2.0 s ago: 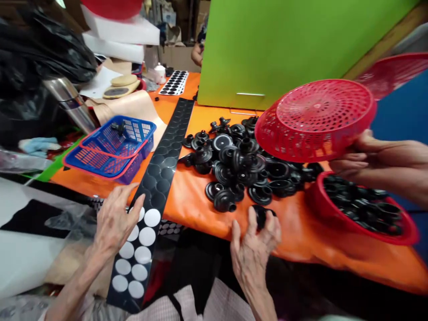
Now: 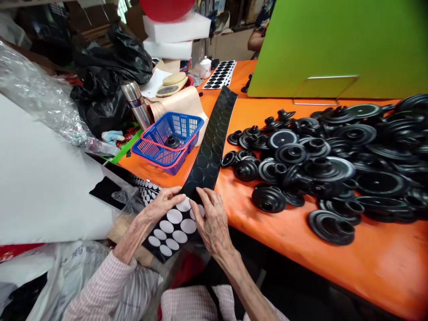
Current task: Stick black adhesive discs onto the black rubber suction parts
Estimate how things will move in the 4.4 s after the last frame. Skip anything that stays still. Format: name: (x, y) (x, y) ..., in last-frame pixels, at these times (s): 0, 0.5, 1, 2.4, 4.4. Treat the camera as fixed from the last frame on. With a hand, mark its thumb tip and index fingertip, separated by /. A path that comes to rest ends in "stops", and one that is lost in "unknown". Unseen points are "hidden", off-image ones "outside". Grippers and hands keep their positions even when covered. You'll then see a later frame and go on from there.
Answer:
black rubber suction part: (269, 198) (269, 198) (269, 198) (239, 207) hidden
long strip of black adhesive discs: (204, 169) (203, 166) (207, 159) (207, 159) (203, 165)
black adhesive disc: (197, 196) (204, 199) (235, 196) (244, 209) hidden
left hand: (186, 198)/(184, 196) (182, 199)/(178, 200) (228, 181)/(230, 177) (241, 213)/(239, 194) unknown
right hand: (194, 200)/(195, 188) (210, 201)/(202, 195) (249, 199)/(243, 204) (260, 210)/(251, 217) (193, 220)/(191, 204)

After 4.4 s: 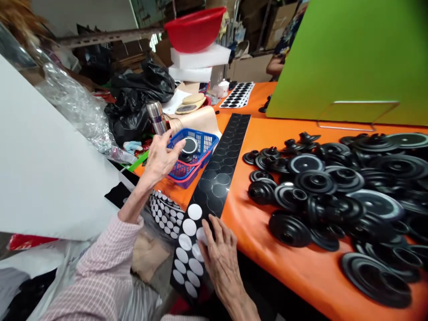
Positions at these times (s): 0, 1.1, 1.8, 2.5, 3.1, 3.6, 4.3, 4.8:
black rubber suction part: (290, 228) (290, 228) (290, 228) (257, 225) (249, 235) (250, 238) (245, 236) (235, 233)
black adhesive disc: hidden (214, 220) (298, 262) (298, 250) (267, 245) (255, 240) (250, 239) (238, 235)
right hand: (200, 240)/(200, 222) (217, 228)/(213, 220) (325, 279)/(311, 281) (312, 261)/(315, 255) (285, 249)/(279, 254) (272, 244)/(265, 249) (265, 243)/(261, 249) (253, 241)/(258, 241)

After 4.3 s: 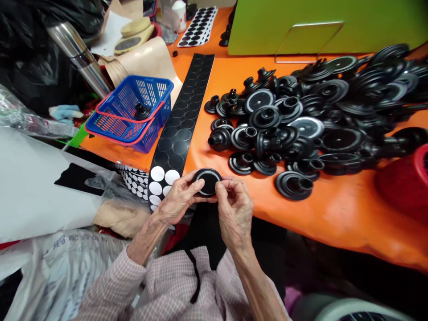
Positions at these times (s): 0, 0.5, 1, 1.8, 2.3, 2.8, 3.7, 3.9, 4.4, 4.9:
black rubber suction part: (207, 182) (199, 182) (175, 153) (141, 111) stops
black rubber suction part: (220, 139) (220, 139) (220, 139) (220, 139) (220, 139) (217, 139) (213, 167) (214, 172) (216, 177) (213, 178)
black adhesive disc: (207, 183) (197, 182) hidden hidden hidden hidden hidden hidden hidden hidden
black adhesive disc: hidden hidden hidden (167, 160) (181, 176) (248, 175) (232, 182) (229, 182) (218, 179) (215, 179)
left hand: (207, 181)/(214, 173) (198, 182)/(206, 174) unknown
right hand: (219, 182)/(217, 188) (210, 183)/(215, 182) (156, 102)/(158, 108) (166, 163)/(165, 161) (189, 184)/(181, 176) (252, 179)/(244, 183) (245, 181)/(242, 180) (242, 178)/(240, 187) (232, 176)/(227, 184) (228, 178)/(226, 184)

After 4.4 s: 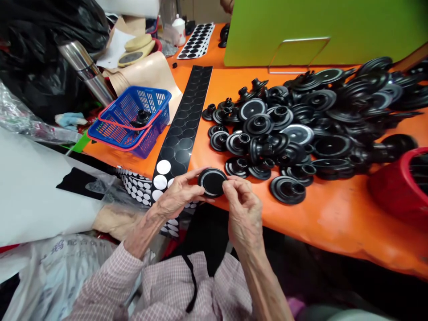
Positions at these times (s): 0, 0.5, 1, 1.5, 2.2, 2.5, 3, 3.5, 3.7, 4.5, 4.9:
black rubber suction part: (213, 182) (211, 183) (205, 182) (144, 105) (138, 105) stops
black rubber suction part: (237, 168) (237, 168) (237, 168) (237, 168) (237, 168) (237, 168) (237, 168) (238, 168) (231, 167) (216, 178) (218, 182)
black adhesive disc: (213, 183) (210, 183) (203, 182) (120, 92) hidden hidden hidden hidden hidden hidden hidden
black adhesive disc: hidden hidden hidden hidden (185, 174) (189, 172) (196, 180) (263, 193) (257, 194) (226, 185) (218, 183)
left hand: (209, 189)/(213, 168) (208, 185)/(212, 169) (201, 182)/(201, 170) (115, 106)/(120, 104) (167, 176)/(168, 175) (165, 176)/(167, 174) (197, 178)/(195, 183) (247, 166)/(244, 160) (236, 161)/(232, 158) (211, 173)/(220, 170) (212, 177)/(222, 173)
right hand: (225, 181)/(221, 188) (222, 182)/(220, 188) (213, 181)/(214, 182) (148, 100)/(152, 105) (175, 178)/(179, 169) (190, 170)/(186, 175) (203, 186)/(203, 180) (288, 201)/(281, 202) (279, 201)/(274, 200) (239, 182)/(236, 189) (230, 181)/(227, 186)

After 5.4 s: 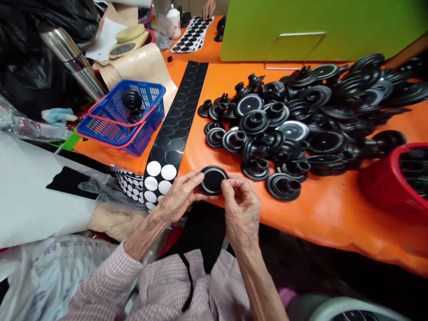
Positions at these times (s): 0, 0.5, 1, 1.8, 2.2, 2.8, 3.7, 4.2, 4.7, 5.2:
black rubber suction part: (213, 180) (207, 180) (164, 139) (135, 116) stops
black rubber suction part: (255, 169) (255, 169) (255, 169) (255, 169) (255, 169) (255, 169) (207, 164) (208, 179) (208, 179) (205, 181)
black adhesive disc: (213, 181) (207, 181) (166, 140) (135, 116) stops
black adhesive disc: hidden hidden hidden (163, 156) (176, 156) (219, 175) (229, 181) (211, 180) (208, 180) (204, 182)
left hand: (210, 175)/(219, 172) (207, 178)/(208, 169) (151, 127)/(155, 119) (159, 163)/(163, 161) (162, 164)/(165, 164) (218, 169)/(216, 169) (205, 157)/(209, 156) (206, 184)/(208, 167) (205, 186)/(209, 168) (205, 180)/(205, 171)
right hand: (225, 180)/(223, 186) (218, 181)/(215, 187) (157, 125)/(169, 138) (164, 159)/(167, 152) (180, 156)/(175, 157) (232, 177)/(226, 184) (239, 182)/(241, 176) (224, 179)/(220, 185) (220, 179)/(216, 185) (216, 181)/(215, 186)

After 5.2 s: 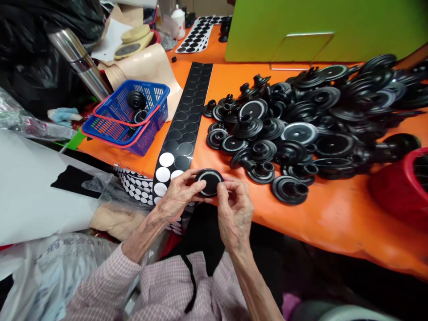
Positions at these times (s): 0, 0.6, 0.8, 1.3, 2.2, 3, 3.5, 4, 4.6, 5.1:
black rubber suction part: (209, 183) (200, 184) (160, 139) (123, 132) stops
black rubber suction part: (242, 160) (242, 160) (242, 160) (242, 160) (242, 160) (243, 158) (219, 171) (220, 182) stops
black adhesive disc: (209, 184) (198, 184) (151, 136) hidden hidden hidden hidden hidden hidden hidden
black adhesive disc: hidden hidden hidden (184, 164) (186, 180) (293, 200) (239, 198) (228, 187) (219, 186) (218, 184)
left hand: (209, 182)/(209, 173) (193, 175)/(194, 166) (148, 128)/(149, 118) (170, 169)/(163, 162) (179, 167)/(172, 168) (254, 167)/(251, 153) (219, 160)/(224, 166) (224, 189)/(224, 172) (220, 195)/(222, 175) (219, 193)/(223, 176)

